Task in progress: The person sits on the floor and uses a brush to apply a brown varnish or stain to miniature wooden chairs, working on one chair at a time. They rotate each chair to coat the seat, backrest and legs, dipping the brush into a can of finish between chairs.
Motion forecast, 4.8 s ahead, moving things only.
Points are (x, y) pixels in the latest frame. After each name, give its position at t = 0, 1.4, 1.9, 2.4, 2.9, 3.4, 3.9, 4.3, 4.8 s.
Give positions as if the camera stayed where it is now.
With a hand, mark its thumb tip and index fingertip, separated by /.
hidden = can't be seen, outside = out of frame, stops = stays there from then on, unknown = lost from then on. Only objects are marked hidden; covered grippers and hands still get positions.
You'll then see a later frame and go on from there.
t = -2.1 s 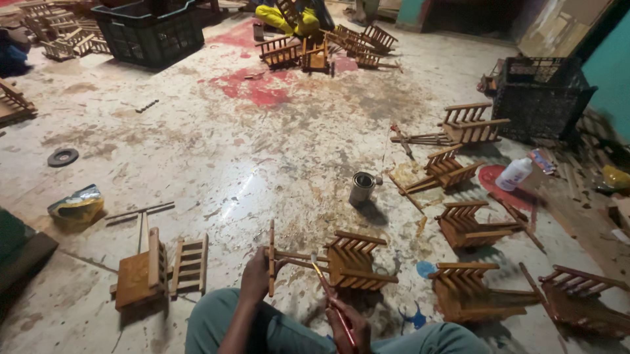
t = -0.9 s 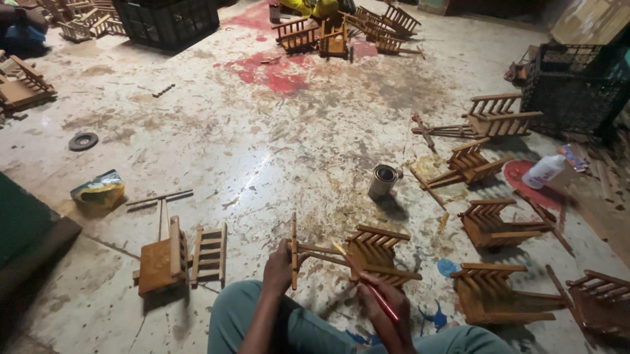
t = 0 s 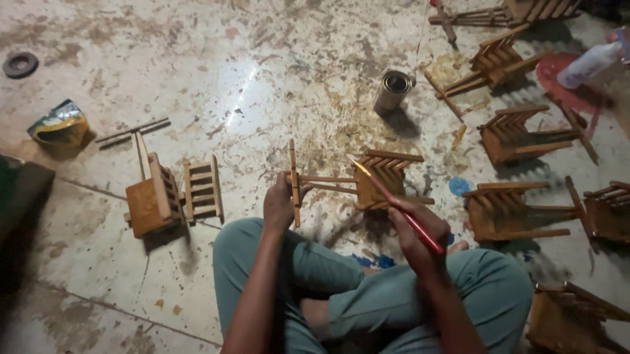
red-handled paintbrush: (397, 205) (399, 148) (480, 164) (413, 177) (411, 166) (451, 175) (412, 170) (443, 172) (417, 177)
varnished miniature wooden chair: (372, 183) (377, 182) (370, 182) (366, 180) (364, 181) (368, 175) (361, 175) stops
left hand: (311, 186)/(294, 178) (313, 187)/(295, 179) (303, 184)/(290, 172) (298, 183)/(288, 168) (292, 183)/(285, 168) (277, 155)/(289, 150) (266, 141)/(277, 150) (263, 142)/(274, 149) (256, 138)/(275, 150)
right hand: (394, 212)/(395, 201) (418, 136)/(409, 143) (470, 152)/(472, 157) (409, 172)/(409, 176) (431, 163)/(423, 165) (446, 169)/(447, 174) (421, 166)/(415, 168) (434, 167)/(433, 168) (418, 173)/(415, 175)

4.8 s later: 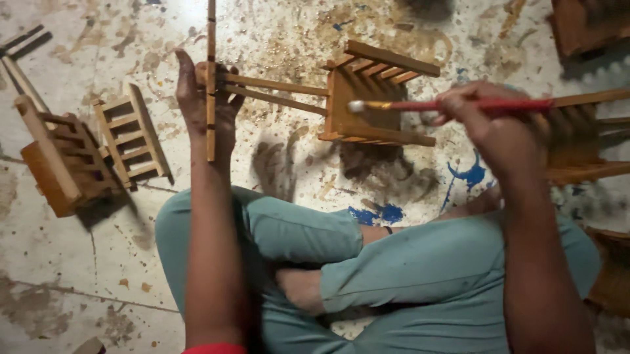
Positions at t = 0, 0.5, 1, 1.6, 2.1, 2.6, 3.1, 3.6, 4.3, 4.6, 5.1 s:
red-handled paintbrush: (451, 105) (424, 115) (414, 126) (406, 118) (406, 129) (415, 124) (425, 125) (423, 118) (485, 95) (512, 78) (554, 87)
varnished miniature wooden chair: (356, 98) (360, 98) (359, 97) (357, 99) (359, 100) (357, 99) (355, 103) (355, 107) (353, 108) (364, 120) (440, 75)
left hand: (171, 56)/(212, 74) (173, 51)/(210, 71) (177, 57)/(208, 71) (180, 54)/(210, 62) (182, 56)/(210, 61) (186, 52)/(217, 57) (186, 51)/(218, 57) (198, 43)/(234, 48) (229, 55)/(251, 47) (249, 98)/(287, 88) (248, 86)/(268, 29)
right hand: (453, 100)/(446, 101) (430, 111)/(422, 119) (414, 128)/(408, 126) (418, 117)/(410, 118) (404, 133)/(404, 129) (413, 121)/(408, 118) (421, 122)/(418, 122) (434, 114)/(428, 115) (475, 89)/(478, 93) (556, 64)/(550, 79) (549, 51)/(537, 43)

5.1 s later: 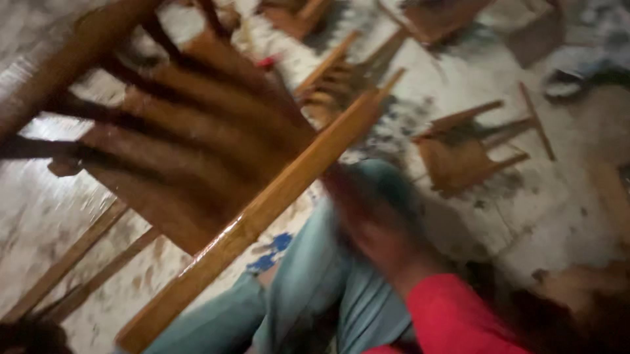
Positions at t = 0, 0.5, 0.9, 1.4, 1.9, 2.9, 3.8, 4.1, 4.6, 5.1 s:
red-handled paintbrush: (281, 87) (185, 185) (200, 165) (172, 186) (171, 194) (201, 104) (222, 68) (219, 68) (159, 143) (170, 152)
varnished miniature wooden chair: (182, 148) outside (613, 235) (563, 209) (547, 205) hidden hidden hidden hidden hidden
partly unvarnished miniature wooden chair: hidden hidden hidden hidden hidden outside (48, 255) (137, 221) (152, 210) (153, 210)
left hand: outside (572, 213)/(589, 183) (561, 217)/(564, 201) (588, 245)/(551, 188) (517, 236)/(467, 206) outside (28, 313)/(4, 304) (96, 259)/(93, 251) (105, 239)/(83, 249) (100, 239)/(61, 233)
right hand: (250, 72)/(242, 70) (168, 199)/(155, 177) (184, 170)/(175, 149) (167, 188)/(163, 180) (162, 193)/(162, 184) (193, 99)/(198, 97) (215, 57)/(222, 59) (219, 55)/(223, 55) (155, 137)/(158, 132) (167, 146)/(159, 115)

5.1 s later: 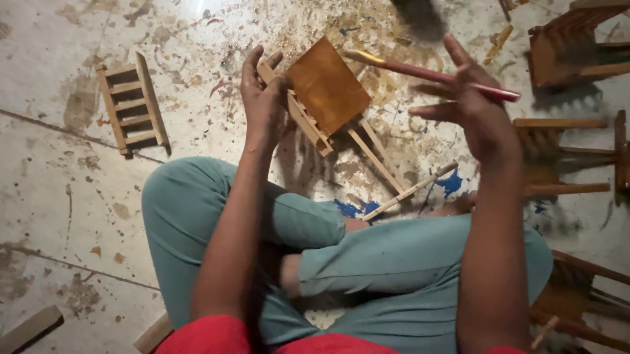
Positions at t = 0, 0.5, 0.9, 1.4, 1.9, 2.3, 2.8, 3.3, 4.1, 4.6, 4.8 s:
red-handled paintbrush: (433, 76) (489, 61) outside outside (432, 56) (388, 134) (380, 117) (370, 111) (374, 89) (369, 73) (389, 122)
left hand: (282, 80)/(260, 49) (289, 74)/(265, 47) (290, 77)/(264, 48) (292, 72)/(263, 45) (292, 74)/(263, 46) (294, 70)/(264, 44) (292, 75)/(265, 48) (296, 75)/(271, 47) (295, 78)/(274, 48) (299, 78)/(279, 50) (299, 77)/(280, 48)
right hand: (462, 72)/(449, 42) (528, 42)/(497, 39) outside outside (436, 52)/(431, 48) (386, 132)/(387, 123) (376, 114)/(375, 108) (364, 115)/(362, 106) (371, 99)/(372, 91) (370, 71)/(369, 63) (386, 126)/(385, 121)

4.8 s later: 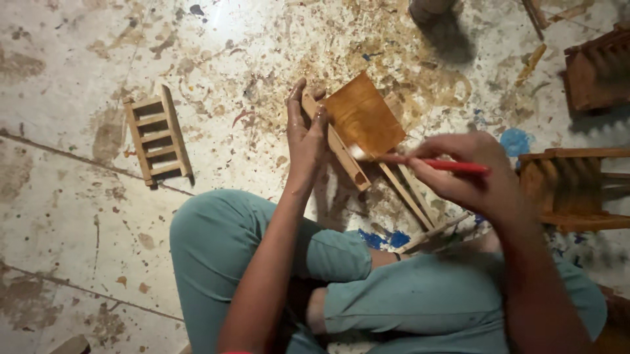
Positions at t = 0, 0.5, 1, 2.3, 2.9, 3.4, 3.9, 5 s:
red-handled paintbrush: (421, 161) outside (496, 61) (396, 127) (402, 106) (410, 167) (431, 117) (439, 128)
left hand: (323, 108)/(304, 79) (325, 108)/(306, 81) (328, 106)/(307, 81) (328, 106)/(307, 78) (333, 106)/(313, 77) (331, 108)/(307, 79) (338, 107)/(315, 78) (335, 108)/(318, 81)
right hand: (419, 166)/(417, 159) outside (492, 64)/(494, 54) (388, 127)/(389, 124) (399, 102)/(398, 100) (395, 165)/(410, 166) (423, 114)/(425, 113) (432, 128)/(439, 129)

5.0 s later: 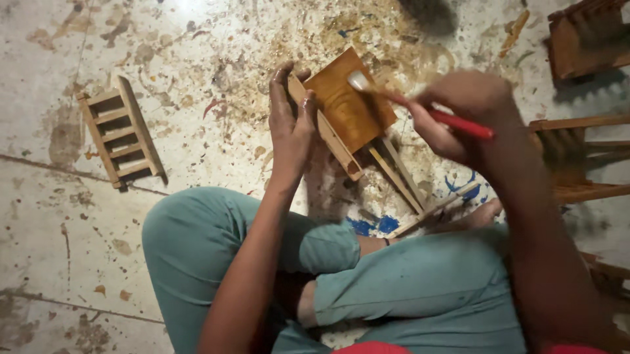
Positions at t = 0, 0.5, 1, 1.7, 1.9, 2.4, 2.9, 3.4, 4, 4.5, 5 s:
red-handled paintbrush: (421, 108) outside outside (392, 32) (401, 98) (352, 48) (434, 178) (393, 45) (415, 76) (486, 199) (438, 196)
right hand: (415, 108)/(422, 108) outside unknown

